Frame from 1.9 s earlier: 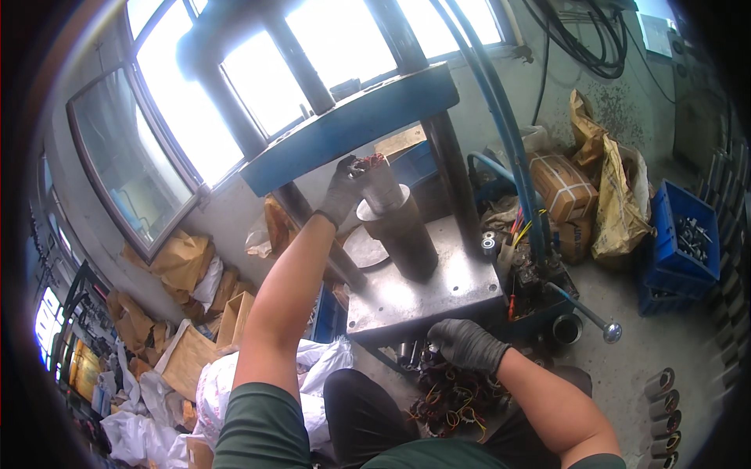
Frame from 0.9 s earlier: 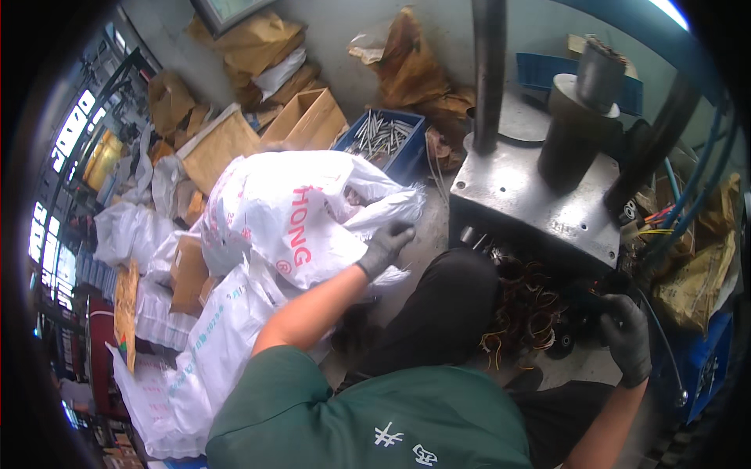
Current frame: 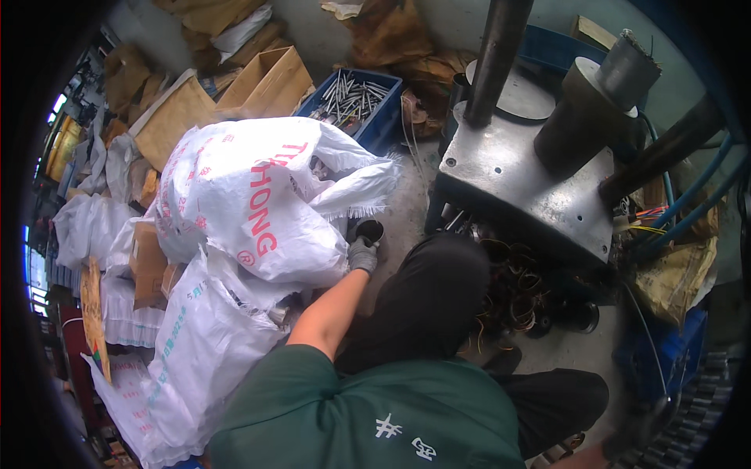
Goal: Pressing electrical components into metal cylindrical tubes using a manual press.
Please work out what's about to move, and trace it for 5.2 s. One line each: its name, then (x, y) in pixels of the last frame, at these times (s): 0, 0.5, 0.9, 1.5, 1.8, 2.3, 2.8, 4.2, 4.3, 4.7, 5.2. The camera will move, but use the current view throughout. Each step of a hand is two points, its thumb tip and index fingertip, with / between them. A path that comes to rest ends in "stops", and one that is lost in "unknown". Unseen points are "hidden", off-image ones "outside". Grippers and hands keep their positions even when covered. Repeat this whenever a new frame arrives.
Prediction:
shiny steel tube: (368, 233) (379, 169) (461, 115) (571, 1) (594, 4) (640, 43) (625, 8) (633, 27) (632, 26) (629, 24) (635, 28)
press lever with ball knob: (667, 402) (712, 341) (729, 314) (726, 318) (727, 320) (725, 322) (730, 330) (651, 405) (644, 404) (627, 414) (630, 412)
left hand: (375, 242)/(365, 241) (338, 170)/(362, 166) (416, 90)/(475, 96) outside (604, 1)/outside (650, 81)/(641, 27) (643, 20)/outside (636, 78)/(614, 41) (640, 82)/(614, 41) (630, 74)/(606, 38) (639, 84)/(606, 28)
right hand: (661, 405)/(674, 396) (709, 332)/(713, 324) (721, 293)/(732, 293) (713, 290)/(726, 290) (713, 289)/(726, 289) (713, 288)/(723, 286) (720, 295)/(722, 290) (626, 394)/(626, 387) (618, 397)/(618, 395) (607, 399)/(611, 405) (613, 398)/(615, 405)

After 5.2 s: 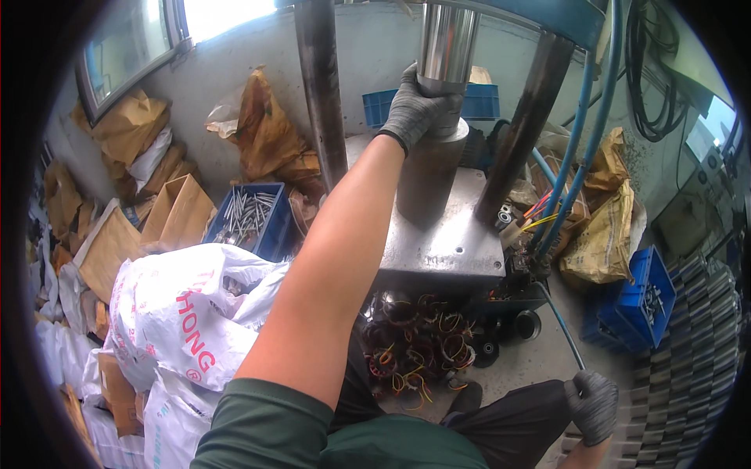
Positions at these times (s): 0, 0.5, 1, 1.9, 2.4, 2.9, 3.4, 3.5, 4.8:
shiny steel tube: (447, 49) (447, 50) (450, 55) (442, 56) (442, 63) (441, 68) (442, 76) (441, 75) (439, 85)
press lever with ball knob: (589, 389) (589, 389) (620, 341) (584, 392) (586, 394) (586, 392) (590, 392) (591, 391) (599, 383)
left hand: (464, 102)/(424, 66) (466, 100)/(427, 67) (466, 93)/(431, 70) (465, 99)/(436, 72) (453, 90)/(429, 77) (456, 94)/(430, 73) (459, 100)/(429, 80) (457, 100)/(428, 78) (455, 109)/(427, 94)
right hand: (570, 384)/(578, 388) (572, 383)/(579, 386) (614, 335)/(611, 320) (563, 390)/(569, 390) (564, 389)/(568, 387) (565, 391)/(570, 388) (567, 395)/(566, 385) (569, 395)/(568, 383) (580, 382)/(576, 370)

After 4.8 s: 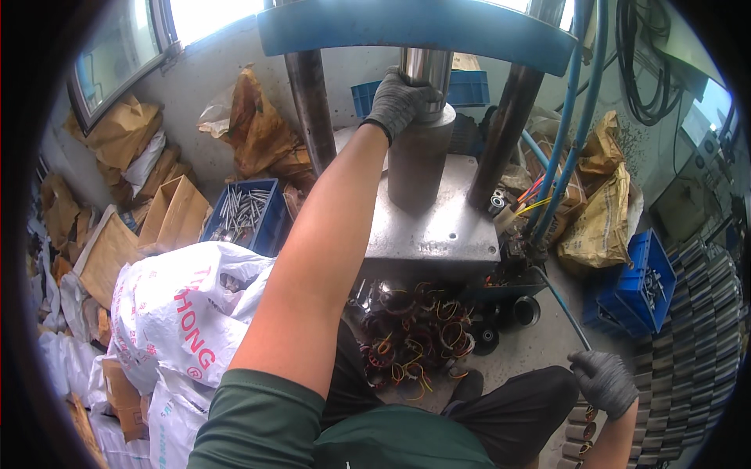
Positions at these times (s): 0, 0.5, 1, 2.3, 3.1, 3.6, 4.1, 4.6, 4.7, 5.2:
shiny steel tube: (425, 73) (424, 74) (426, 75) (379, 151) (383, 209) (335, 185) (366, 189) (370, 191) (370, 192) (384, 197)
dull metal guide sleeve: (429, 113) (429, 113) (429, 113) (420, 192) (406, 244) (411, 225) (444, 92) (435, 94) (432, 93) (425, 94)
press lever with ball knob: (598, 368) (602, 356) (599, 369) (650, 227) (629, 343) stops
left hand: (441, 95)/(414, 82) (440, 97)/(414, 84) (441, 97)/(415, 84) (415, 170)/(389, 135) (389, 203)/(382, 205) (340, 183)/(344, 178) (362, 188)/(375, 183) (371, 191)/(383, 187) (368, 193)/(381, 187) (385, 197)/(392, 188)
right hand: (580, 367)/(576, 355) (585, 359)/(581, 347) (584, 367)/(577, 355) (625, 183)/(639, 171) (410, 254)/(425, 206) (421, 250)/(435, 206) (436, 108)/(467, 92) (457, 103)/(459, 98) (452, 107)/(458, 99) (477, 137)/(483, 126)

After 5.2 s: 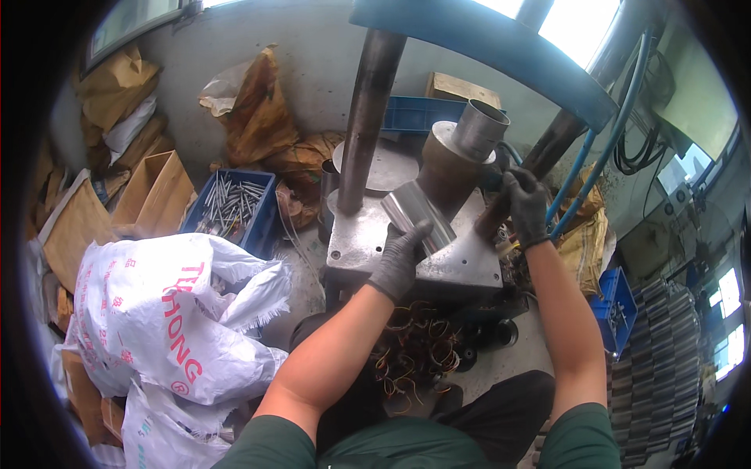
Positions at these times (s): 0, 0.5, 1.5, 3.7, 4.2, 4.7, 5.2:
shiny steel tube: (418, 218) (489, 310) (548, 468) hidden hidden hidden hidden
wound stator with colored wires: hidden hidden hidden (469, 326) (495, 304) stops
left hand: (425, 220)/(421, 210) (477, 328)/(495, 287) (374, 353)/(385, 343) (457, 344)/(463, 327) (473, 319)/(485, 278) (463, 322)/(481, 281) (472, 334)/(486, 286)
right hand: (508, 177)/(512, 167) (507, 321)/(496, 299) (546, 468)/(544, 468) (490, 309)/(487, 307) (523, 304)/(507, 289) (525, 313)/(510, 290) (528, 308)/(509, 292)

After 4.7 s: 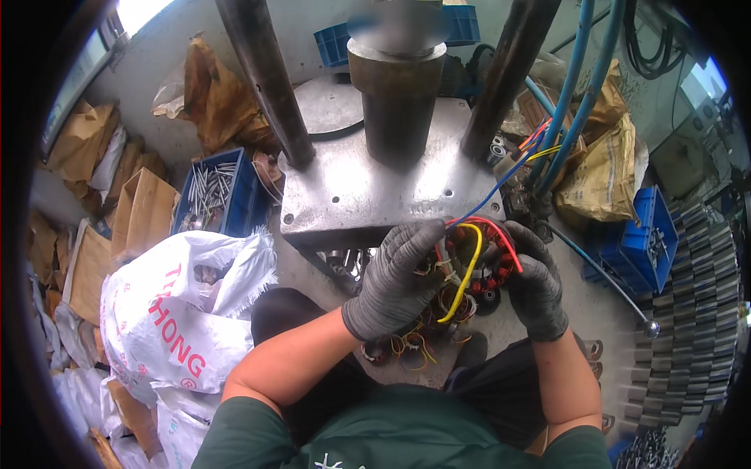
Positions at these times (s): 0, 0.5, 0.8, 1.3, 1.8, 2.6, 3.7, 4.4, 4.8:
wound stator with colored wires: (476, 254) (483, 259) (482, 253) (463, 250) (462, 252) (455, 258) (447, 257) (473, 242) (508, 168)
left hand: (440, 278)/(442, 225) (451, 295)/(451, 231) (447, 280)/(450, 227) (435, 245)/(444, 227) (442, 263)/(468, 253) (455, 267)/(445, 230) (441, 253)/(438, 228) (472, 278)/(446, 205) (465, 188)/(438, 130)
right hand: (521, 263)/(501, 228) (528, 254)/(502, 230) (518, 249)/(485, 222) (488, 255)/(470, 225) (483, 263)/(462, 234) (451, 280)/(465, 238) (433, 290)/(452, 237) (478, 244)/(465, 221) (494, 220)/(486, 190)

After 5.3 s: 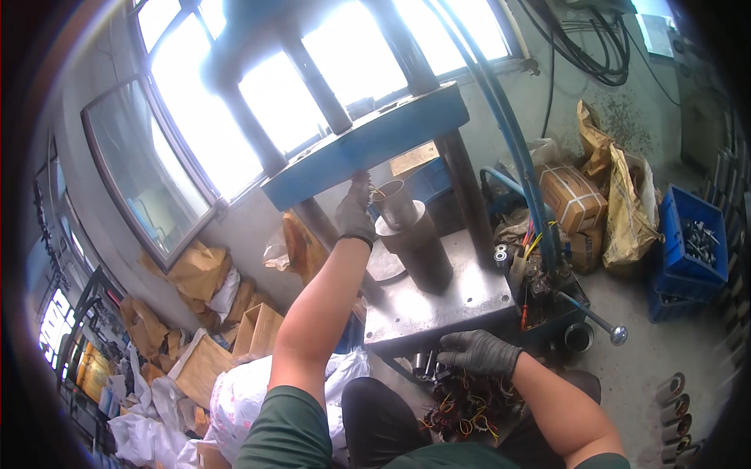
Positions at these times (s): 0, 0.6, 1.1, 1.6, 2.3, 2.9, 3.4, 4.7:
wound stator with colored wires: (367, 195) (383, 182) (382, 184) (380, 180) (380, 180) (380, 180) (380, 180) hidden
shiny steel tube: hidden hidden hidden hidden hidden (364, 393) (419, 310) (444, 314)
left hand: (358, 173)/(365, 179) (391, 183)/(381, 182) (391, 195)/(367, 177) (371, 363)/(364, 351) (380, 441)/(379, 433) (353, 403)/(353, 396) (382, 310)/(385, 304) (430, 314)/(449, 307)
right hand: (438, 361)/(442, 346) (447, 369)/(449, 358) (455, 361)/(455, 353) (485, 367)/(480, 356) (498, 371)/(486, 363) (485, 366)/(477, 351) (462, 319)/(445, 319) (457, 341)/(460, 306)

